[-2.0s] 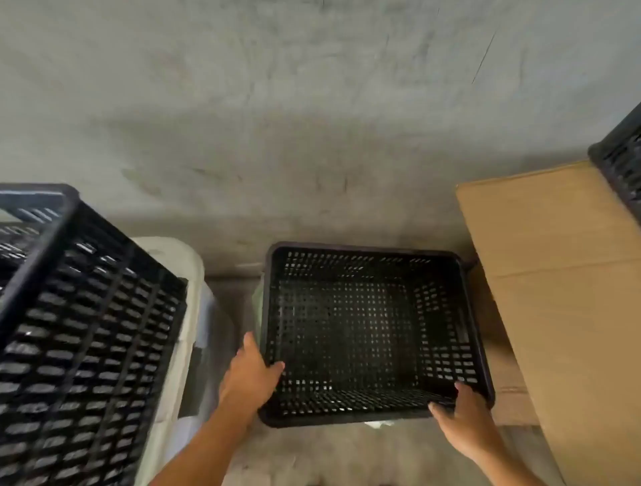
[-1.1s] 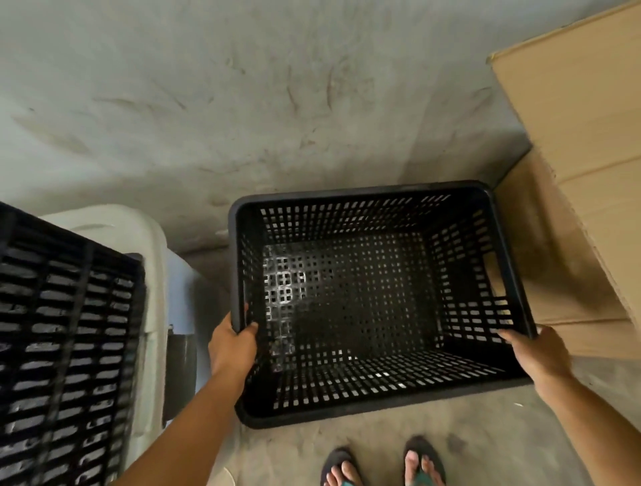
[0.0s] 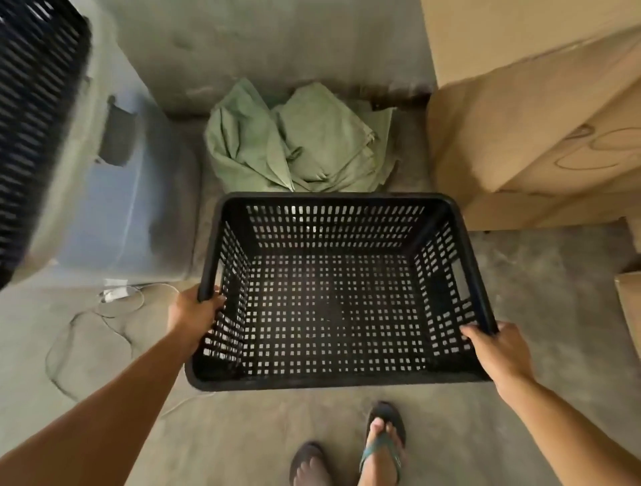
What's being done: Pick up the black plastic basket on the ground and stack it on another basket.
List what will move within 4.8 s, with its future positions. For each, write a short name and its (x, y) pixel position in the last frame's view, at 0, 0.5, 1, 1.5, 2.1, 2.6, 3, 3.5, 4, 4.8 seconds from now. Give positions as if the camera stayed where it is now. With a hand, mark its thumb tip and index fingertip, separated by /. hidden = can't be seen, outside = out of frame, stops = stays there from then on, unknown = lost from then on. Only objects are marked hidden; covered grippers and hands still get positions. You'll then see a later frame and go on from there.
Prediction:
black plastic basket: (339, 296) (343, 298) (238, 267) stops
black plastic basket: (30, 110) (30, 110) (30, 110) outside outside outside outside (192, 268) (343, 282) (358, 249)
left hand: (221, 297)/(222, 291) (241, 316)/(228, 299) (47, 252)/(7, 210) unknown
right hand: (458, 323)/(471, 327) (435, 347)/(463, 332) (406, 348)/(453, 275) unknown

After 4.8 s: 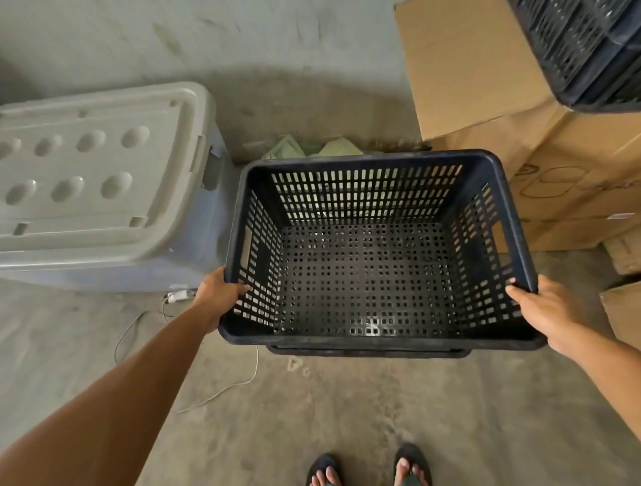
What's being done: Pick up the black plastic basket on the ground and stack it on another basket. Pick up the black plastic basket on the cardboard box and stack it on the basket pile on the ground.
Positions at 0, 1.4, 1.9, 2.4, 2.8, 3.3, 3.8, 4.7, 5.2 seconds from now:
black plastic basket: (376, 256) (367, 264) (364, 244) outside stops
black plastic basket: (586, 48) (586, 48) (586, 48) (586, 48) (586, 48) (586, 48) outside (565, 12) (588, 21)
left hand: (247, 286)/(244, 276) (239, 299)/(231, 287) (266, 258)/(235, 221) (268, 272)/(233, 222) (232, 153)/(231, 134) unknown
right hand: (508, 284)/(515, 288) (511, 308)/(527, 308) (486, 252)/(521, 219) (476, 272)/(524, 229) (534, 201)/(543, 177) unknown

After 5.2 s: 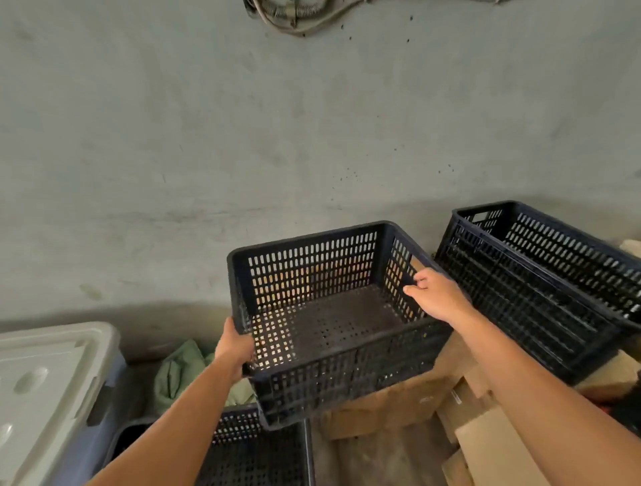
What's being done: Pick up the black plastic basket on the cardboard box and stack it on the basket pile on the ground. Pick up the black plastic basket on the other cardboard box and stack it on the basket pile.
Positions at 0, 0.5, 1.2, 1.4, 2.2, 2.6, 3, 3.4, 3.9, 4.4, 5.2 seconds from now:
black plastic basket: (335, 319) (342, 322) (271, 394) (226, 431) (200, 461) (195, 466) (187, 480) outside outside stops
left hand: (252, 340)/(246, 318) (240, 332)/(240, 312) (45, 485)/(82, 439) outside outside outside outside outside (39, 473)/(20, 439) outside/(10, 454) (352, 440)/(351, 389)
right hand: (404, 286)/(413, 280) (444, 309)/(452, 282) (373, 446)/(392, 415) (330, 467)/(348, 433) outside/(322, 451) outside/(328, 452) outside/(334, 464) outside/(337, 471) (281, 448)/(319, 407) (292, 458)/(326, 418) outside

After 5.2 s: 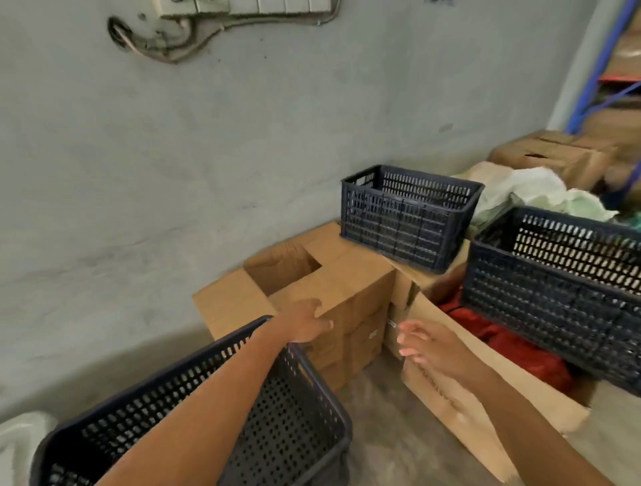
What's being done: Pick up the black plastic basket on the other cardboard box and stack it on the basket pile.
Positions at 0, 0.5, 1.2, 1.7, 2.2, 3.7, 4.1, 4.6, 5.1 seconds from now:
black plastic basket: (561, 291) (561, 291) (571, 285) (575, 285) (601, 290) (205, 432) (199, 424) (180, 432) (180, 434)
left hand: (332, 321)/(319, 301) (477, 232)/(455, 225) (493, 244)/(483, 233) (485, 243)/(486, 237) (501, 252)/(500, 239) outside outside outside outside
right hand: (398, 338)/(395, 333) (602, 256)/(620, 254) outside outside outside (353, 312)/(342, 287) (341, 304)/(329, 295) (330, 308)/(323, 277) (339, 310)/(327, 275)

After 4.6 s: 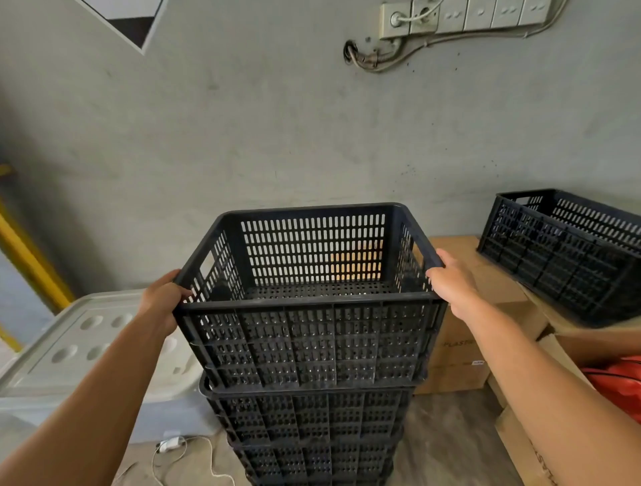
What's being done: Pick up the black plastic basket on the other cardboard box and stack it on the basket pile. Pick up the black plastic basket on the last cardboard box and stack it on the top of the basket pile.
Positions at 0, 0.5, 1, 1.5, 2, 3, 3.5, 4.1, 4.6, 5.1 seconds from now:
black plastic basket: (311, 299) (309, 302) (296, 303) (296, 302) (298, 302) (298, 353) stops
left hand: (189, 298)/(197, 274) (188, 297)/(196, 270) (177, 294)/(187, 267) (173, 301)/(189, 277) (172, 295)/(184, 270) (209, 259)/(181, 245) (274, 228)/(239, 213) (550, 199)/(525, 187) (523, 201)/(507, 197) (505, 197)/(505, 194)
right hand: (431, 268)/(435, 248) (438, 274)/(439, 248) (428, 277)/(430, 248) (429, 266)/(427, 248) (429, 270)/(430, 248) (399, 241)/(432, 224) (428, 263)/(437, 251) outside (626, 247)/outside outside

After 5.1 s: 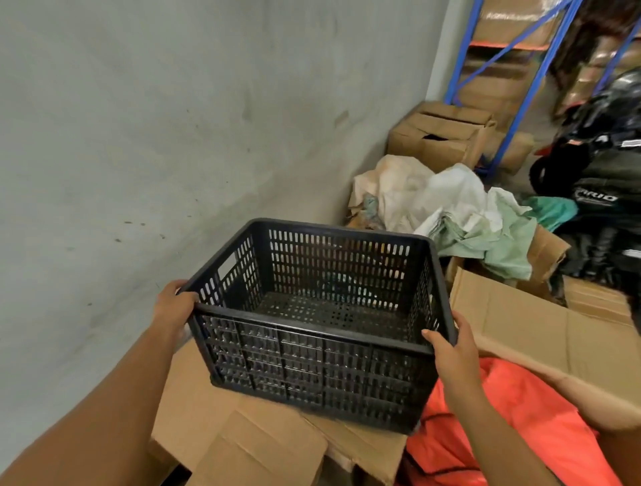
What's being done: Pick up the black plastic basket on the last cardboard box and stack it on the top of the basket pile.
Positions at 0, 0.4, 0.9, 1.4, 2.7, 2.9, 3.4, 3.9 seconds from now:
black plastic basket: (320, 321) (336, 340) outside hidden hidden hidden hidden hidden
left hand: (196, 299)/(195, 285) (183, 294)/(180, 285) unknown
right hand: (423, 328)/(443, 310) (478, 303)/(476, 288) outside unknown

